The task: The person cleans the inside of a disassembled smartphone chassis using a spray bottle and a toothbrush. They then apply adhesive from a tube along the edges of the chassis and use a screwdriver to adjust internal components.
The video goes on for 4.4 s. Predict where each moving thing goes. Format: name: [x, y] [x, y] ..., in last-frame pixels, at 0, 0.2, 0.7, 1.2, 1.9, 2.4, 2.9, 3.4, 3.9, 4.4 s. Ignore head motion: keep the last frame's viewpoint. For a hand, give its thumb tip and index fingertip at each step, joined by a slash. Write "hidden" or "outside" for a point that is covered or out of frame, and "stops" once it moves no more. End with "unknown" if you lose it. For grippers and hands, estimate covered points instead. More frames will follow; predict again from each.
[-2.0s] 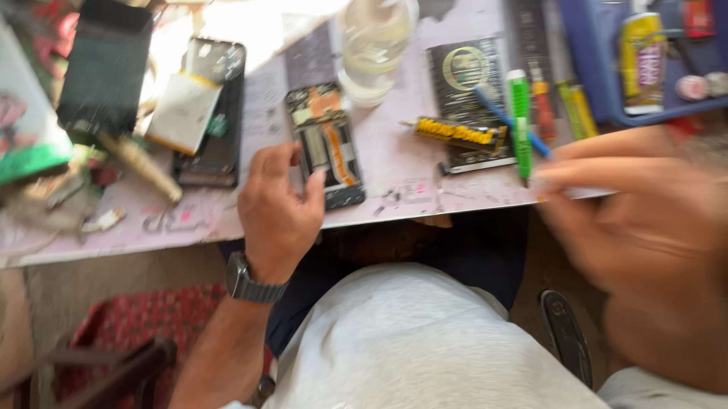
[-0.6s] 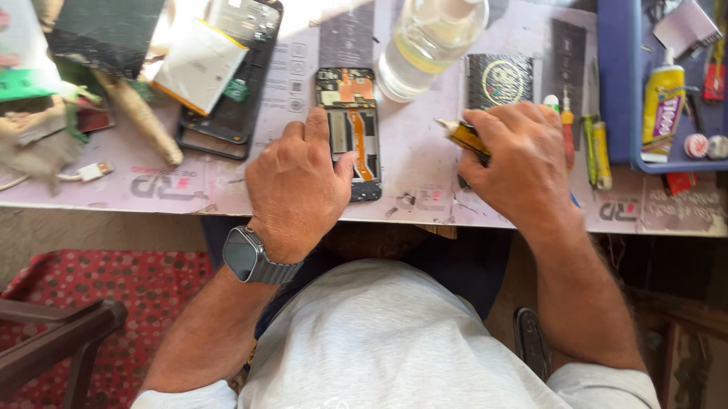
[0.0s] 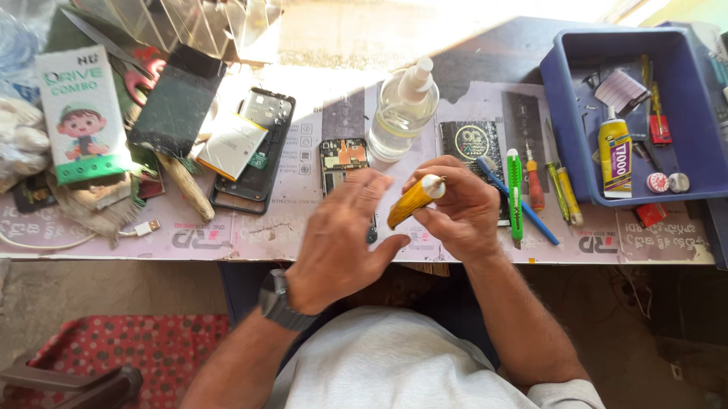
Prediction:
open smartphone chassis with orange flex cable: [345, 170] [345, 170] [345, 170] [341, 188] [315, 191] [268, 184] [300, 179] [307, 181] [301, 192] [274, 196]
yellow and black Maxo Bond adhesive tube: [414, 200] [417, 196] [447, 206] [408, 219] [405, 227] [383, 221] [382, 223] [381, 224] [379, 226] [400, 221]
left hand: [401, 238]/[383, 182] [411, 213]/[410, 181] [377, 207]/[313, 164] [376, 202]/[308, 156] [310, 177]/[306, 175] [276, 181]/[270, 173] [347, 232]/[271, 166] [340, 230]/[271, 166] [339, 231]/[284, 164] [317, 233]/[260, 172]
right hand: [415, 211]/[421, 174] [412, 213]/[420, 175] [454, 212]/[448, 174] [409, 215]/[400, 186] [396, 244]/[402, 211] [380, 239]/[378, 205] [365, 236]/[362, 211] [366, 243]/[364, 217] [380, 237]/[381, 210] [407, 230]/[398, 205]

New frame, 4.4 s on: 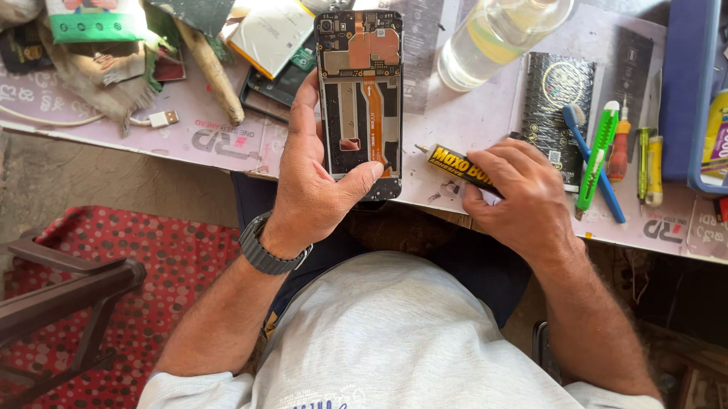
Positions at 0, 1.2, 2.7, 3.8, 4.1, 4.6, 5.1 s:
yellow and black Maxo Bond adhesive tube: [466, 169] [452, 200] [470, 187] [451, 193] stops
left hand: [378, 164]/[325, 74] [381, 168]/[330, 84] [384, 168]/[332, 86] [381, 164]/[330, 91] stops
right hand: [469, 181]/[470, 151] [461, 210]/[469, 187] [478, 194]/[493, 174] [454, 204]/[468, 182] stops

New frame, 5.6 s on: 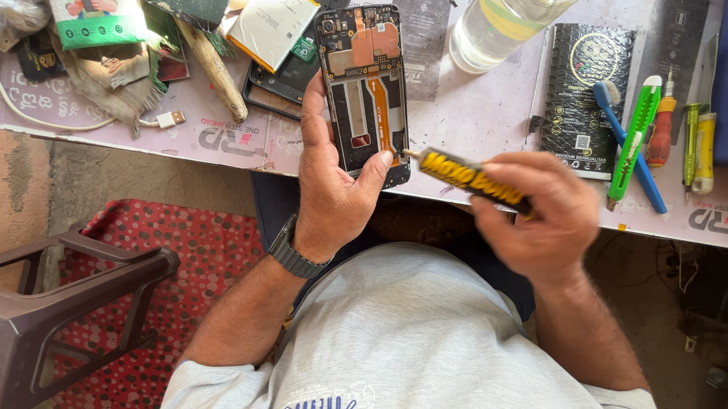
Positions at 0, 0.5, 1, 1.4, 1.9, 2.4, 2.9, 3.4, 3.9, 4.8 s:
open smartphone chassis with orange flex cable: [364, 98] [366, 103] [378, 104] [387, 100] [393, 96] stops
yellow and black Maxo Bond adhesive tube: [472, 181] [583, 165] [606, 176] [649, 183] [667, 196] [640, 193] [618, 187] [597, 188] [612, 202] [726, 228]
small black tube cap: [535, 124] [535, 124] [535, 124] [535, 124] [535, 124] [551, 130] [569, 136] [577, 150] [563, 152] hidden
left hand: [385, 154]/[326, 81] [387, 153]/[333, 75] [393, 147]/[346, 66] [405, 139]/[386, 91] [533, 135]/[513, 111] [534, 132]/[542, 104] [577, 150]/[588, 128] [589, 168]/[622, 144] [616, 178]/[606, 151] [492, 186]/[512, 124]
right hand: [479, 193]/[495, 170] [614, 184]/[579, 172] [632, 191]/[598, 183] [663, 210]/[635, 182] [674, 226]/[686, 138] [649, 219]/[648, 179] [624, 213]/[626, 179] [582, 205]/[611, 177] [580, 208]/[631, 196] [695, 232]/outside

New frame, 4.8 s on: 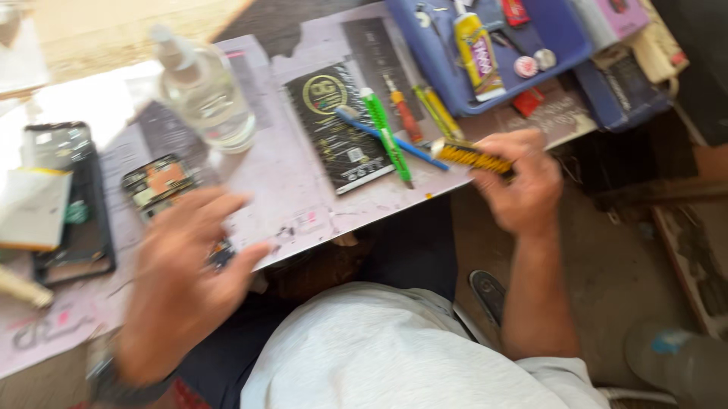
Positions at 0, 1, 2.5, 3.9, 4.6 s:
open smartphone chassis with orange flex cable: [173, 207] [167, 234] [163, 232] [175, 216] [192, 240]
yellow and black Maxo Bond adhesive tube: [474, 158] [470, 138] stops
red and yellow screwdriver: [404, 114] [404, 114] [404, 114] [401, 110] [314, 243]
left hand: [267, 250]/[241, 202] [201, 299]/[179, 282] [206, 282]/[203, 264] [197, 256]/[193, 198] [198, 252]/[184, 202]
right hand: [466, 170]/[485, 147] [187, 215]/[204, 208] [224, 239]/[210, 213] [405, 128]/[413, 107] [315, 251]/[305, 236]

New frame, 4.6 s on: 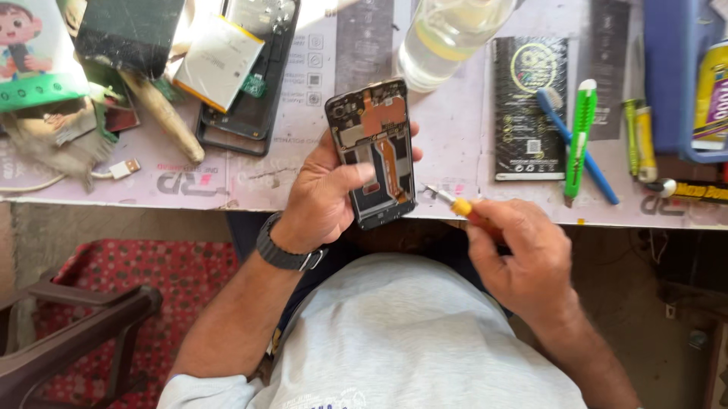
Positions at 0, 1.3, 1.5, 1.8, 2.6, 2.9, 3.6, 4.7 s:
open smartphone chassis with orange flex cable: [372, 153] [358, 144] [354, 148] [353, 144] [337, 134] [342, 140] [332, 133] [332, 133]
red and yellow screwdriver: [472, 214] [424, 209] [424, 211] [426, 209] [427, 213] [426, 211] [426, 213] [419, 208]
left hand: [370, 168]/[382, 110] [370, 183]/[359, 115] [365, 185]/[354, 117] [364, 181]/[356, 113] [350, 164]/[353, 111] [352, 171]/[360, 118] [333, 157]/[341, 99] [333, 157]/[343, 103]
right hand: [475, 223]/[482, 207] [423, 215]/[427, 202] [423, 218]/[427, 204] [426, 216]/[430, 202] [427, 218]/[430, 206] [426, 216]/[430, 204] [425, 218]/[430, 207] [417, 213]/[420, 202]

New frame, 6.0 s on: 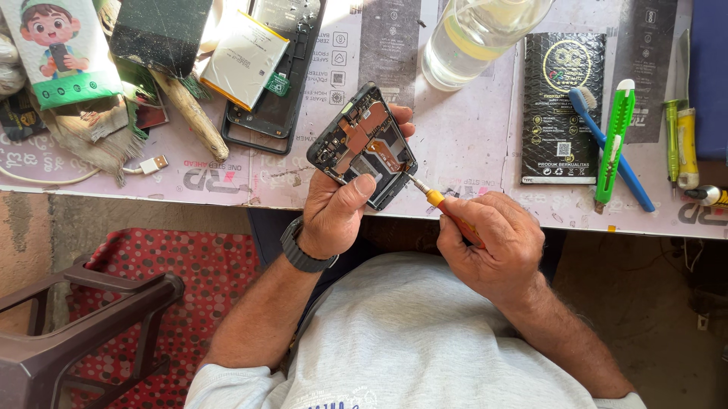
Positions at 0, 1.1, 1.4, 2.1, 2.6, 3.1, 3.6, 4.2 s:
open smartphone chassis with orange flex cable: [364, 147] [362, 145] [362, 145] [364, 146] [365, 146] [364, 147] [361, 146] [376, 173]
red and yellow screwdriver: [447, 208] [446, 212] [445, 209] [458, 203] [460, 206] [462, 200] [468, 196] [481, 143]
left hand: [370, 177]/[386, 122] [368, 177]/[383, 122] [368, 176]/[383, 121] [368, 177]/[388, 123] [369, 177]/[387, 122] [370, 179]/[388, 123] [367, 177]/[385, 121] [387, 212]/[406, 136]
right hand: [446, 210]/[450, 199] [446, 215]/[451, 205] [445, 212]/[450, 202] [454, 204]/[459, 193] [459, 207]/[462, 196] [459, 201]/[466, 190] [470, 197]/[476, 190] [437, 201]/[455, 150]

